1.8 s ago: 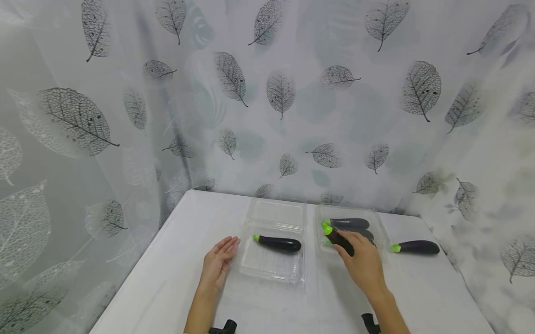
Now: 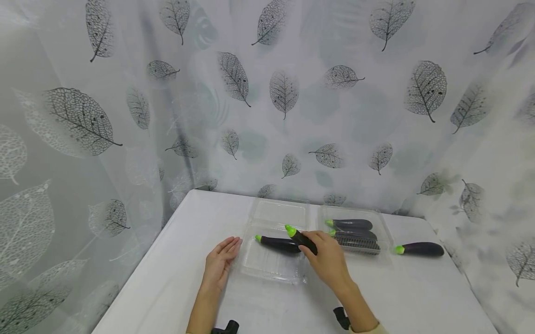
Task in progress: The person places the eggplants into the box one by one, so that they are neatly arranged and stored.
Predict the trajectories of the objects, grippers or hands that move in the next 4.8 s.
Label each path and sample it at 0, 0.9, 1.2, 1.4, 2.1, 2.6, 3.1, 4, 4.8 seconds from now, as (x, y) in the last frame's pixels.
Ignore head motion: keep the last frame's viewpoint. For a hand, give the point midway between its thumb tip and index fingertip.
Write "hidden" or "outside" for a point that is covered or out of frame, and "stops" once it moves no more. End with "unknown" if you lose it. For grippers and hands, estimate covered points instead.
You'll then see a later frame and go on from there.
dark purple eggplant with green stem: (304, 241) (290, 242) (285, 243) (283, 243) (279, 245) (277, 245) (275, 248) stops
right hand: (303, 241) (290, 241) (285, 242) (283, 243) (277, 245) (274, 245) (271, 248) (276, 252) (282, 249)

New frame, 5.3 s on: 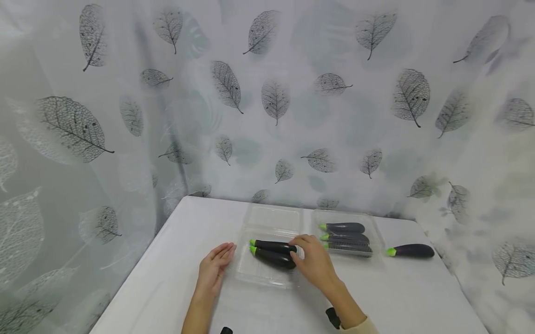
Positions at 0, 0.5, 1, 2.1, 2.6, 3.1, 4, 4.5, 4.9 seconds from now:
right hand: (293, 250) (316, 249) (342, 246) (393, 245) (404, 247) (405, 248) (407, 253) (409, 250) (416, 246)

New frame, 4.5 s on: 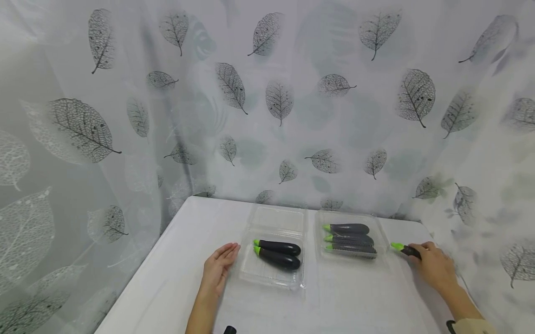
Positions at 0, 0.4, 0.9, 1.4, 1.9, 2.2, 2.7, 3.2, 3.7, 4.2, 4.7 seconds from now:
dark purple eggplant with green stem: (415, 252) (419, 248) (424, 246) (422, 245) (416, 247) (410, 246) (398, 248) (388, 250) (372, 248) (357, 247) (343, 245)
right hand: (414, 252) (421, 248) (425, 245) (423, 243) (416, 244) (410, 243) (397, 244) (387, 246) (370, 246) (355, 244) (340, 243)

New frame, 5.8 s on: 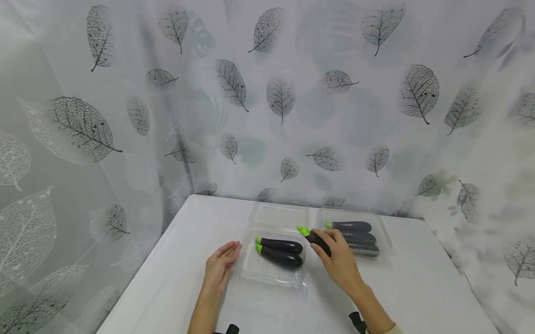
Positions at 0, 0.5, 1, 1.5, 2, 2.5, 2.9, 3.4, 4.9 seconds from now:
dark purple eggplant with green stem: (318, 241) (308, 242) (300, 240) (291, 241) (278, 248) (274, 257) (272, 267) (273, 268) (277, 272)
left hand: (237, 247) (237, 247) (237, 247) (237, 247) (237, 247) (237, 247) (237, 248) (238, 248) (231, 235)
right hand: (315, 239) (306, 240) (297, 239) (288, 239) (276, 246) (272, 255) (271, 266) (272, 267) (307, 232)

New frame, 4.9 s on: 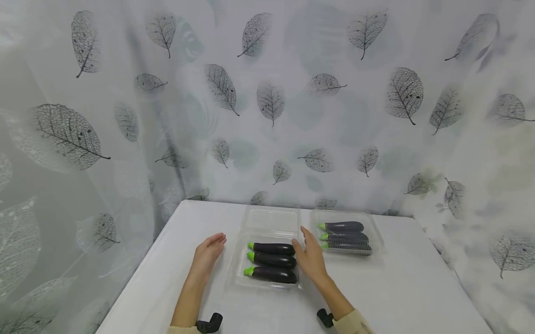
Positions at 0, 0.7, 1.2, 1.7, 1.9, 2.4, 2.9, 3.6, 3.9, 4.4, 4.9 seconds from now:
left hand: (224, 240) (238, 231) (244, 230) (243, 229) (242, 230) (241, 231) (240, 232) (239, 239) (239, 240) stops
right hand: (300, 233) (303, 234) (303, 236) (303, 235) (303, 235) (302, 235) (304, 237) (306, 238) (310, 241) (310, 250) (311, 254)

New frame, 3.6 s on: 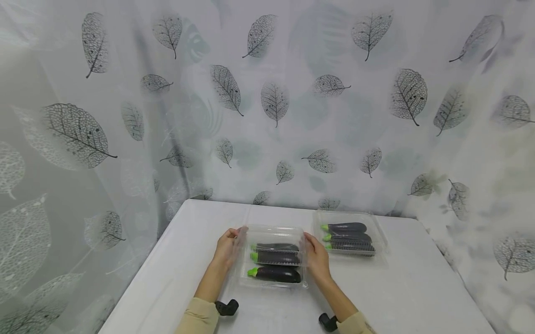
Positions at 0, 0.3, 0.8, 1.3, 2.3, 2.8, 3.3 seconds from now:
left hand: (243, 238) (242, 239) (242, 238) (239, 239) (236, 265) (237, 273) (238, 274)
right hand: (309, 237) (313, 241) (313, 249) (314, 254) (309, 282) stops

